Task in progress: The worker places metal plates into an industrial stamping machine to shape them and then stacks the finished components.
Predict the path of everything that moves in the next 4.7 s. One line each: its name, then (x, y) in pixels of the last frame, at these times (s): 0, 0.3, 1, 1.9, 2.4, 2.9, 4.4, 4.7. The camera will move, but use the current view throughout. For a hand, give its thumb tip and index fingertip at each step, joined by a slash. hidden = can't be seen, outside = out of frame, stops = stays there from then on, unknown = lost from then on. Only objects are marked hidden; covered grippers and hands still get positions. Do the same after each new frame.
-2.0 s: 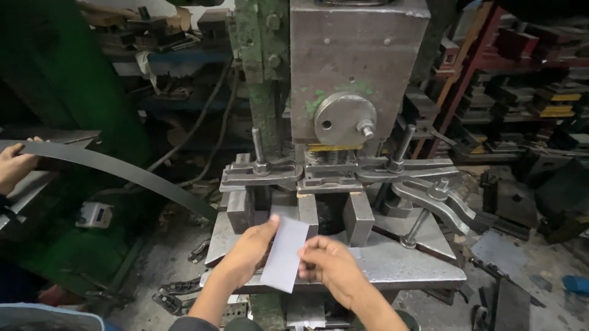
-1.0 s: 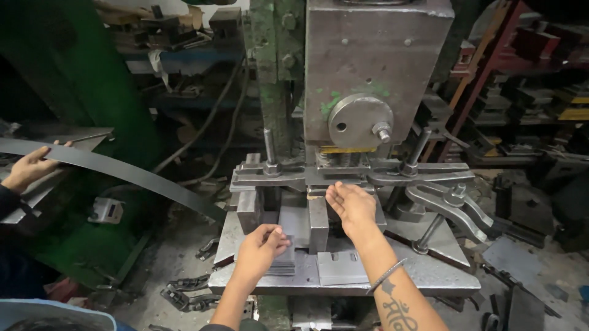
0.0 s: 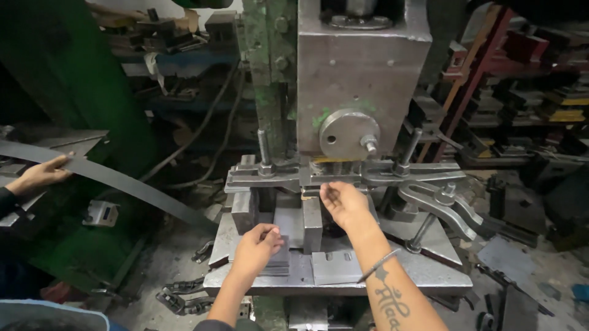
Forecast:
gray rectangular metal plate: (327, 176) (325, 196) (324, 197) (320, 178) (319, 176) (319, 178) (338, 253) (338, 253)
gray rectangular metal plate: (275, 255) (275, 255) (275, 255) (275, 255) (275, 255) (275, 255) (295, 261) (313, 223)
left hand: (273, 233)/(280, 232) (283, 208)/(294, 209) (281, 221)/(284, 227) (281, 238)/(285, 235) (282, 237)/(284, 232) (283, 236)/(285, 231) (296, 231)/(298, 249) (272, 214)/(282, 223)
right hand: (334, 186)/(334, 184) (331, 209)/(328, 213) (339, 207)/(337, 208) (337, 188)/(335, 187) (337, 185)/(334, 186) (339, 187)/(334, 186) (311, 260)/(304, 260) (328, 238)/(324, 237)

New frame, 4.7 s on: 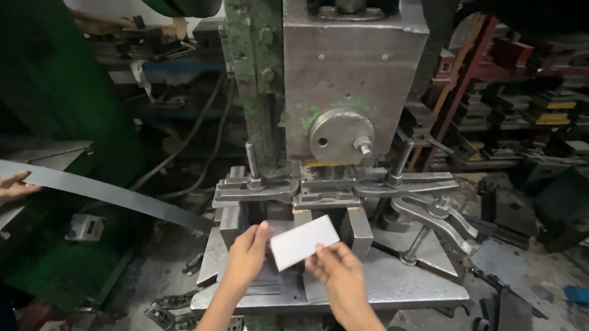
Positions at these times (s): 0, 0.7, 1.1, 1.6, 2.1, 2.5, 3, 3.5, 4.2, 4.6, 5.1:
gray rectangular metal plate: (305, 243) (311, 189) (315, 190) (316, 190) (317, 188) (318, 189) (308, 223) (295, 236) (316, 194) (315, 188) (318, 186)
left hand: (264, 226)/(275, 234) (270, 245)/(271, 244) (270, 247)/(271, 245) (269, 246)/(270, 244) (270, 246)/(272, 242) (270, 246)/(271, 243) (291, 246)/(307, 222) (297, 212)/(289, 205) (287, 211)/(289, 210) (289, 201)/(291, 201) (292, 198)/(294, 200)
right hand: (322, 250)/(319, 249) (326, 197)/(324, 198) (330, 199)/(327, 199) (330, 200)/(327, 201) (330, 198)/(327, 198) (335, 199)/(330, 198) (333, 215)/(330, 218) (333, 206)/(331, 219) (336, 206)/(341, 209) (331, 196)/(332, 200) (335, 194)/(333, 199)

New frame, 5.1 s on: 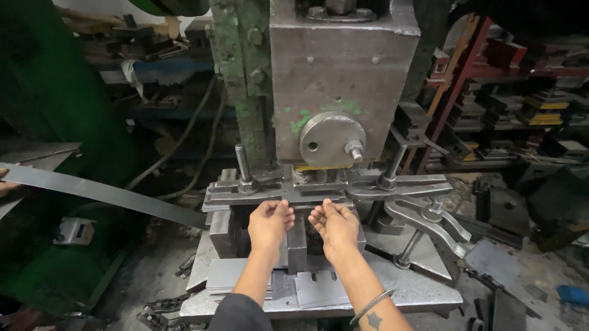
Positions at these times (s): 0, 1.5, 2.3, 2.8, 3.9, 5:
gray rectangular metal plate: (310, 192) (327, 283) (323, 292) stops
gray rectangular metal plate: (236, 274) (236, 274) (236, 274) (238, 278) (307, 209) (312, 197)
left hand: (284, 203)/(287, 205) (298, 294)/(303, 294) (208, 283)/(208, 286) (202, 274)/(203, 288) (277, 213)/(281, 211) (282, 205)/(281, 205)
right hand: (328, 199)/(327, 204) (354, 291)/(350, 291) (347, 305)/(339, 312) (340, 314)/(334, 319) (330, 216)/(327, 214) (327, 203)/(328, 204)

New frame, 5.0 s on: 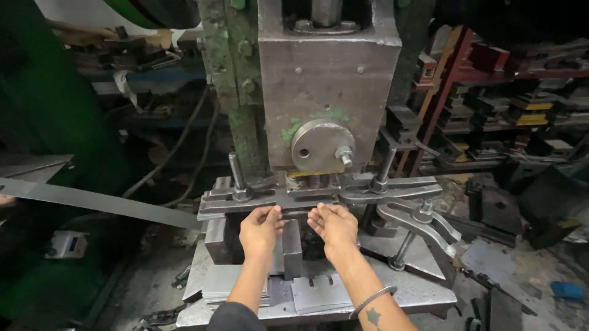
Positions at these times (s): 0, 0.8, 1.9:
left hand: (278, 209)/(276, 210) (279, 218)/(286, 221) (278, 210)/(274, 205)
right hand: (322, 206)/(323, 207) (306, 227)/(301, 207) (318, 206)/(320, 207)

